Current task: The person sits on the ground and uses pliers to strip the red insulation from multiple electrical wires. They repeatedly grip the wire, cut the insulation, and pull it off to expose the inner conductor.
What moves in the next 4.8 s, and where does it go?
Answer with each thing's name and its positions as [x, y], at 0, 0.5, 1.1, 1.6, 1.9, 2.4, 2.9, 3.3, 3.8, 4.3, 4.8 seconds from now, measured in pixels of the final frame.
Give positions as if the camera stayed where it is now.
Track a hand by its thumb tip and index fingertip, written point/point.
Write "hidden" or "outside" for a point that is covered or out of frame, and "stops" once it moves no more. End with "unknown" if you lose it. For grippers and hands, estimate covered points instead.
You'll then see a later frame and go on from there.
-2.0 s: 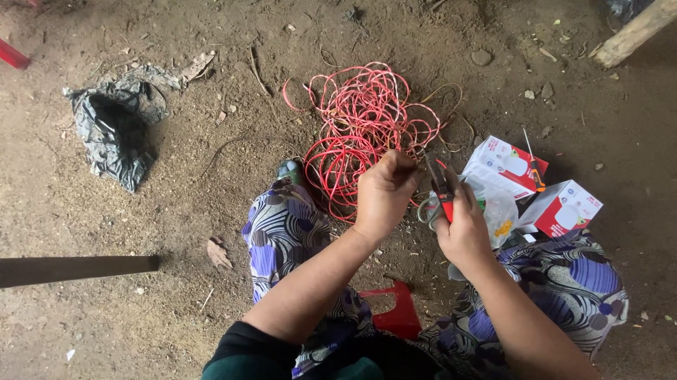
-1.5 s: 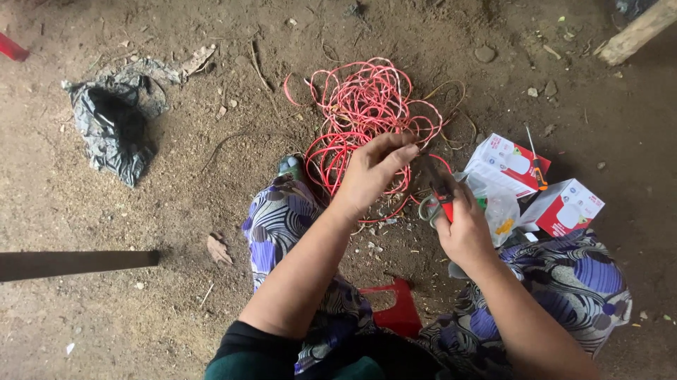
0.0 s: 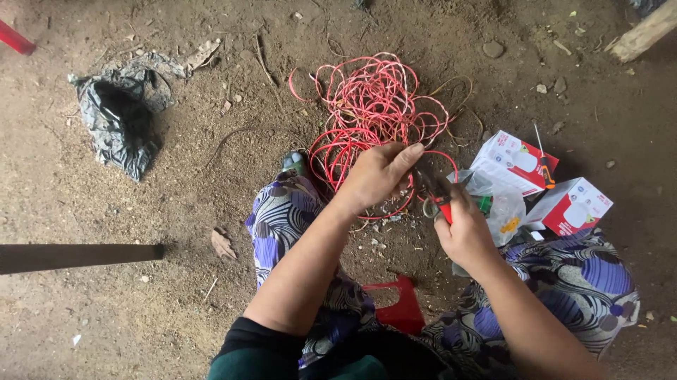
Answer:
red and black pliers: [440, 197] [437, 192] [449, 184] [446, 188] [448, 189] [454, 195] [445, 211] [445, 243] [445, 264] [442, 309] [440, 206]
short dark cable piece: [421, 156] [416, 159] [415, 159] [417, 162] [417, 163] [433, 171] [433, 175] [423, 201] [414, 219] [409, 274] [416, 172]
left hand: [421, 147]/[413, 168] [414, 147]/[422, 171] [408, 148]/[418, 165] [413, 157]/[420, 163] [418, 163]/[421, 167] [432, 159]/[435, 181] [431, 174]/[416, 196] [416, 204]/[395, 215] [400, 222]/[384, 231] [388, 272]/[381, 286] [410, 175]/[404, 201]
right hand: [442, 211]/[439, 182] [433, 218]/[434, 193] [445, 220]/[444, 200] [456, 212]/[466, 163] [463, 212]/[468, 164] [449, 204]/[463, 172] [426, 228]/[419, 216] [438, 268]/[408, 216] [446, 293]/[389, 249] [460, 336]/[400, 328] [422, 241]/[420, 224]

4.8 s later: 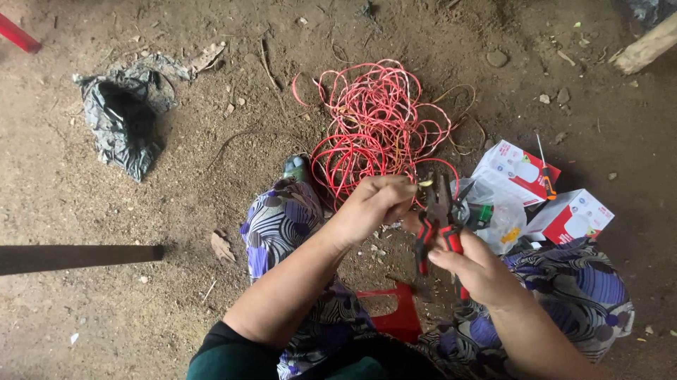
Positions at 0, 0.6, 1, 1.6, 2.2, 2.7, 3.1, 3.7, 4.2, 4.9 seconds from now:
red and black pliers: [440, 222] [442, 217] [439, 217] [447, 222] [451, 214] [453, 210] [458, 204] [499, 191] [530, 195] [517, 201]
short dark cable piece: [417, 187] [431, 196] [424, 204] [430, 184] [437, 177] [435, 182] [429, 181] [450, 213] [455, 213] [450, 196]
left hand: [411, 190]/[404, 216] [430, 202]/[425, 212] [423, 200]/[417, 205] [434, 208]/[440, 198] [419, 190]/[431, 179] [421, 197]/[428, 180] [421, 198]/[423, 184] [435, 219]/[440, 218] [453, 219]/[452, 218] [446, 202]/[444, 198]
right hand: [421, 256]/[420, 238] [437, 230]/[461, 185] [437, 229]/[452, 184] [424, 241]/[422, 239] [441, 241]/[447, 241] [435, 227]/[444, 228] [440, 223]/[445, 221] [470, 203]/[481, 178] [494, 201]/[511, 173] [483, 208]/[496, 179]

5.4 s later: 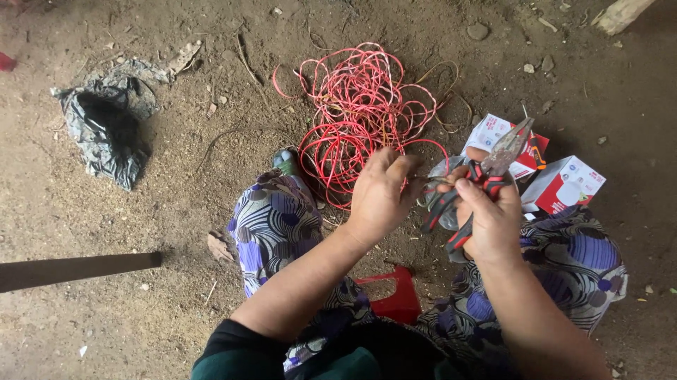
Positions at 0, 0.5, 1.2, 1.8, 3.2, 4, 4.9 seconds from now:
red and black pliers: [489, 172] [476, 181] [468, 184] [470, 195] [471, 182] [461, 183] [460, 181]
short dark cable piece: [425, 179] [425, 185] [432, 184] [433, 190] stops
left hand: [419, 180]/[422, 162] [434, 197]/[422, 167] [424, 183]/[429, 177] [417, 183]/[422, 180] [429, 188]/[429, 190] [425, 185]/[424, 185] [429, 182]/[428, 185]
right hand: [459, 183]/[469, 153] [448, 188]/[459, 160] [440, 190]/[454, 161] [444, 194]/[454, 166] [444, 190]/[453, 160] [436, 191]/[446, 161] [444, 183]/[456, 159]

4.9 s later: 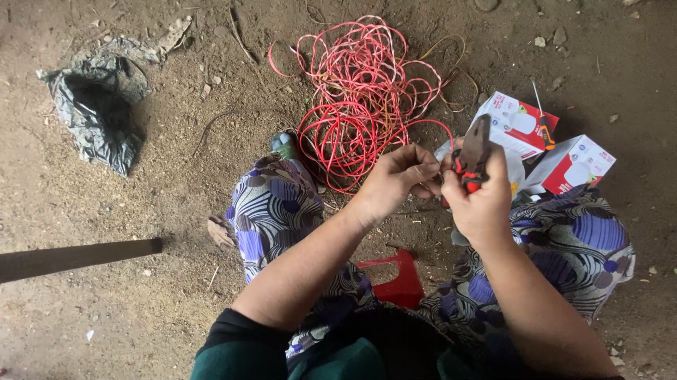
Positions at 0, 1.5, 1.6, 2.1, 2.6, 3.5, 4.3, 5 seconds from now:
red and black pliers: [471, 166] [478, 160] [461, 168] [451, 159] [448, 168] [439, 168] [431, 177] [434, 226]
short dark cable piece: [439, 176] [429, 153] [424, 141] [422, 153] [422, 152] [412, 147] [408, 147] [404, 173]
left hand: [437, 167]/[436, 169] [417, 145]/[423, 150] [416, 143]/[419, 143] [432, 156]/[427, 148] [429, 157]/[424, 156] [412, 151]/[414, 145] [413, 150]/[411, 146] [403, 170]/[398, 181]
right hand: [453, 168]/[466, 142] [459, 168]/[483, 126] [454, 181]/[482, 126] [458, 182]/[479, 126] [447, 177]/[473, 123] [430, 178]/[455, 130] [413, 193]/[422, 167] [432, 246]/[385, 197]

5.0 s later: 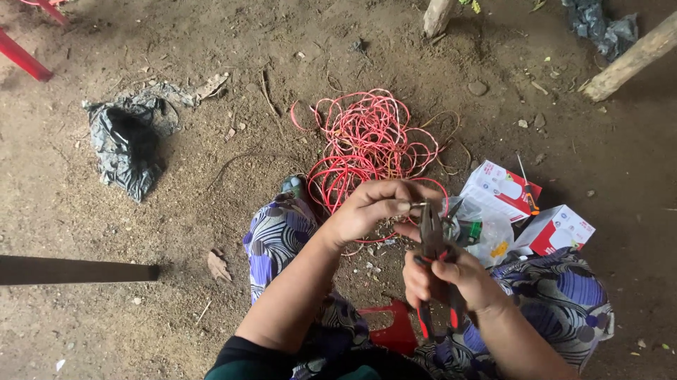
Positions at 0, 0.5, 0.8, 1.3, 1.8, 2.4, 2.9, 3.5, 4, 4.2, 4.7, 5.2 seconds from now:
red and black pliers: [435, 253] [448, 227] [445, 220] [440, 217] [435, 233] [432, 242] [472, 243] [446, 223] [441, 221] [439, 222] [438, 220] [434, 228]
short dark cable piece: [411, 208] [411, 192] [420, 193] [413, 197] [419, 199] [419, 199] [406, 182] [413, 194] [400, 222] [401, 218] [395, 231] [398, 232]
left hand: [411, 206]/[406, 214] [408, 191]/[408, 198] [414, 196]/[418, 204] [413, 200]/[416, 201] [415, 198]/[416, 206] [419, 197]/[414, 211] [400, 181]/[403, 185] [412, 188]/[415, 185] [407, 187]/[414, 193] [409, 189]/[415, 196] [409, 191]/[410, 194] [412, 191]/[418, 195]
right hand: [433, 269]/[394, 229] [435, 243]/[438, 202] [439, 234]/[460, 188] [442, 233]/[458, 187] [418, 240]/[415, 232] [418, 253]/[402, 243] [472, 267]/[431, 211] [448, 233]/[457, 189] [450, 236]/[454, 189] [449, 237]/[454, 189] [447, 236]/[453, 187] [429, 241]/[439, 194]

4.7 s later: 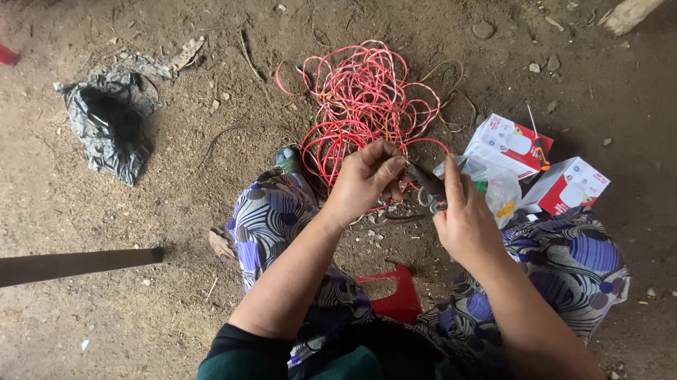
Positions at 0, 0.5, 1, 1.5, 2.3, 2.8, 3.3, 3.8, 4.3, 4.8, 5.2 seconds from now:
red and black pliers: [436, 192] [431, 201] [436, 195] [426, 196] [421, 197] [419, 197] [421, 201] [422, 200] [426, 198] [428, 199] [435, 197]
short dark cable piece: [386, 209] [390, 209] [379, 221] [350, 238] [358, 232] [355, 233] [355, 237] [361, 239] [372, 231] [386, 219] [394, 214]
left hand: [400, 163]/[402, 166] [404, 162]/[412, 166] [412, 170]/[414, 162] [393, 166]/[396, 177] [383, 159]/[383, 171] [396, 173]/[394, 179] [402, 181]/[401, 187] [405, 183]/[408, 187] [410, 189]/[409, 191] [404, 181]/[397, 175] [418, 188]/[411, 186]
right hand: [446, 207]/[451, 154] [425, 215]/[435, 163] [432, 207]/[444, 158] [427, 206]/[434, 152] [415, 209]/[419, 173] [414, 208]/[420, 162] [401, 210]/[406, 208] [408, 211]/[409, 202] [406, 208]/[404, 198] [407, 210]/[406, 198] [417, 214]/[416, 202]

